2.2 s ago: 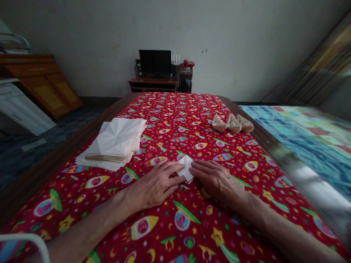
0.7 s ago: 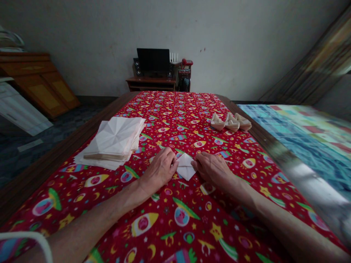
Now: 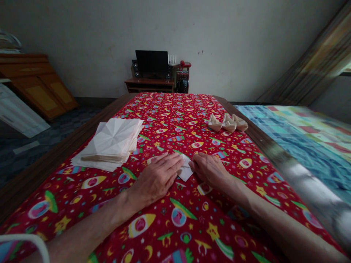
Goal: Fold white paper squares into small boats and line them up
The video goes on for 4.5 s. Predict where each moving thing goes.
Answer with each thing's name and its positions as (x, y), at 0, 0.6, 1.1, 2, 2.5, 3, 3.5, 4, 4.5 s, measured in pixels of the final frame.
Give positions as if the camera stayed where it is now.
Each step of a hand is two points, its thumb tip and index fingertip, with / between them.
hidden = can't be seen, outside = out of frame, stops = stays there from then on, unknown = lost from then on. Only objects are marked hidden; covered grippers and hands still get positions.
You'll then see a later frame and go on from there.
white folded paper boat: (185, 167) (185, 167) (185, 167) (182, 167) (181, 167) (181, 166) (191, 159) (181, 165) (183, 164)
left hand: (175, 173)/(187, 162) (177, 182)/(187, 166) (177, 181)/(186, 167) (173, 176)/(181, 167) (170, 171)/(174, 164) (173, 162)/(170, 166) (184, 152)/(185, 151) (177, 166)/(181, 150) (177, 172)/(180, 173)
right hand: (192, 162)/(196, 166) (193, 162)/(196, 166) (192, 161)/(196, 166) (191, 186)/(183, 169) (191, 174)/(186, 167) (188, 169)/(188, 172) (191, 155)/(193, 165) (192, 159)/(192, 156) (192, 163)/(190, 162)

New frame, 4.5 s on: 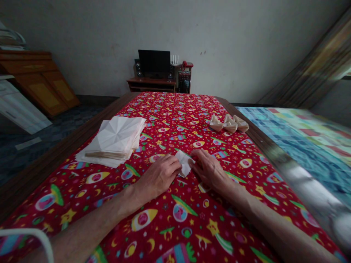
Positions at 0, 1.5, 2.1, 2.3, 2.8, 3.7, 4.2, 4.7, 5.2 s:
white folded paper boat: (184, 162) (181, 161) (179, 159) (179, 159) (179, 159) (181, 159) (181, 158) (180, 159) (178, 158)
left hand: (179, 170)/(181, 171) (174, 168)/(176, 169) (172, 161)/(170, 166) (172, 160)/(170, 164) (172, 160)/(172, 162) (165, 178)/(185, 164) (164, 177)/(181, 164) (159, 171)/(172, 164) (172, 164)/(171, 161)
right hand: (193, 162)/(191, 161) (192, 169)/(187, 169) (188, 160)/(191, 164) (187, 159)/(192, 164) (187, 159)/(192, 162) (187, 158)/(190, 159) (193, 183)/(183, 166) (198, 176)/(188, 168) (186, 163)/(188, 165)

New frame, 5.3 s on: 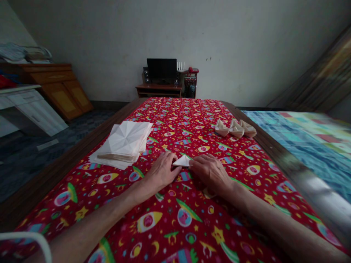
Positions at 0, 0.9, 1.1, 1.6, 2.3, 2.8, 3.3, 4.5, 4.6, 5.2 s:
left hand: (179, 166)/(177, 163) (186, 163)/(187, 155) (187, 162)/(187, 157) (186, 162)/(186, 157) (179, 161)/(184, 153) (182, 168)/(185, 170) (181, 166)/(181, 168) (184, 164)/(177, 165) (183, 165)/(177, 165) (183, 167)/(176, 166)
right hand: (191, 167)/(193, 169) (191, 165)/(187, 158) (191, 165)/(185, 160) (191, 165)/(186, 164) (195, 162)/(192, 163) (195, 169)/(191, 168) (194, 166)/(194, 168) (189, 163)/(194, 161) (190, 164)/(194, 161) (192, 164)/(194, 166)

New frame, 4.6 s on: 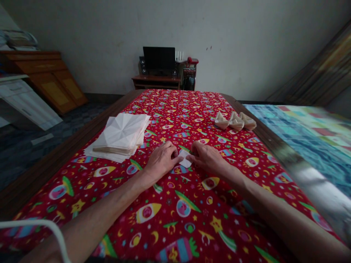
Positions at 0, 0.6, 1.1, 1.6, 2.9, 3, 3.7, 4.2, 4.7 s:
white folded paper boat: (185, 159) (184, 157) (181, 149) (184, 156) (183, 161) stops
left hand: (182, 158)/(176, 158) (181, 160)/(175, 159) (173, 150)/(177, 149) (184, 158)/(179, 161) (177, 161)/(177, 163) (176, 162)/(177, 164) (174, 159)/(171, 161) (181, 159)/(172, 162) (178, 161)/(171, 161)
right hand: (189, 156)/(193, 154) (191, 157)/(193, 159) (187, 160)/(186, 162) (191, 157)/(189, 157) (188, 159)/(187, 160) (188, 159)/(187, 160) (186, 157)/(189, 159) (183, 158)/(188, 158) (185, 159)/(189, 156)

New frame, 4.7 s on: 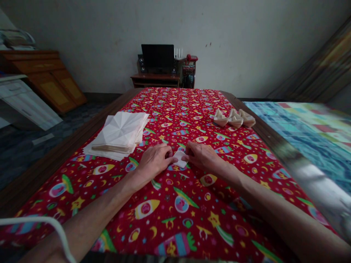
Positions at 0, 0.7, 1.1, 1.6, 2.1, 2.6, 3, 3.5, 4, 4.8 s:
white folded paper boat: (180, 159) (181, 158) (181, 158) (182, 158) (182, 160) (183, 151) (183, 153) (182, 150) (181, 149) (188, 152)
left hand: (176, 159)/(170, 159) (174, 152)/(171, 157) (176, 155)/(175, 157) (178, 155)/(177, 156) (179, 156)/(182, 158) (174, 149)/(173, 152) (177, 150)/(177, 141) (169, 146)/(169, 148) (165, 147)/(166, 150) (174, 159)/(190, 154)
right hand: (183, 157)/(188, 154) (191, 157)/(189, 154) (191, 160)/(189, 158) (189, 154)/(187, 157) (190, 158)/(188, 161) (195, 148)/(195, 152) (193, 152)/(193, 155) (197, 149)/(197, 152) (199, 148)/(200, 151) (197, 149)/(197, 153)

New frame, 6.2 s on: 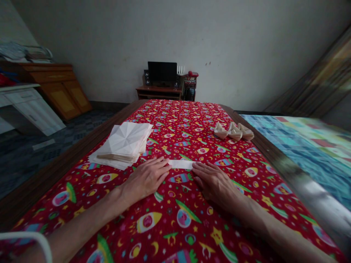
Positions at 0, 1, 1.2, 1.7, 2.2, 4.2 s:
white folded paper boat: (181, 164) (185, 170) (186, 170) (240, 149) (257, 148) (251, 148)
left hand: (168, 173)/(173, 167) (175, 164)/(180, 163) (174, 164)/(180, 162) (170, 164)/(181, 156) (169, 165)/(180, 163) (134, 139)/(133, 136)
right hand: (198, 179)/(190, 171) (200, 173)/(196, 174) (200, 175)/(197, 172) (255, 156)/(254, 156) (268, 154)/(267, 155) (187, 190)/(193, 197)

